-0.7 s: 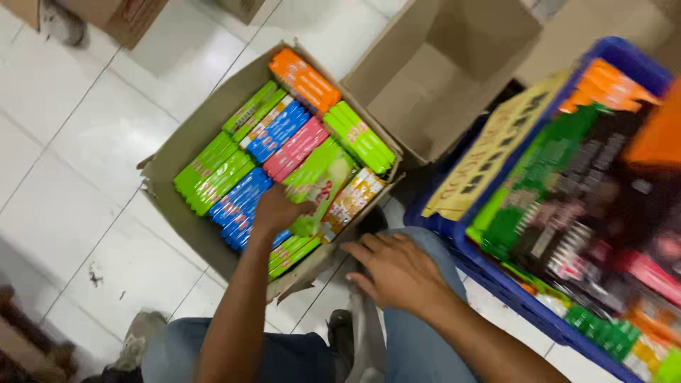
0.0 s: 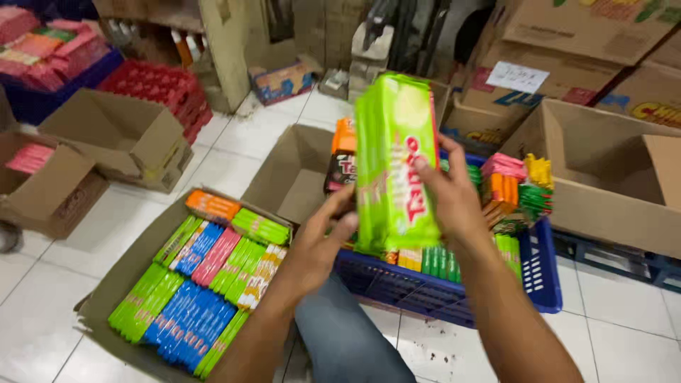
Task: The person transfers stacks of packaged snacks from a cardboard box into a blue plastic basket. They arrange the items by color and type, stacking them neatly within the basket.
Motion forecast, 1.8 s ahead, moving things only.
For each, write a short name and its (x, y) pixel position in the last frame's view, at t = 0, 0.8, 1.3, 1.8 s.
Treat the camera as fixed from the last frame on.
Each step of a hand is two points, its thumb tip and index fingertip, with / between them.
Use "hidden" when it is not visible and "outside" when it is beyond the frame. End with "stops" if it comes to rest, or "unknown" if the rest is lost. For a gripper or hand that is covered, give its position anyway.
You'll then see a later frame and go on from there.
stack of green Tango wafer packs: (395, 163) (414, 146) (417, 152) (417, 152)
left hand: (358, 221)/(360, 188) (373, 219)/(364, 186) (349, 214)/(332, 176) (259, 291)/(255, 278)
right hand: (414, 165)/(431, 142) (417, 145)/(439, 132) (444, 137)/(470, 123) (283, 307)/(279, 303)

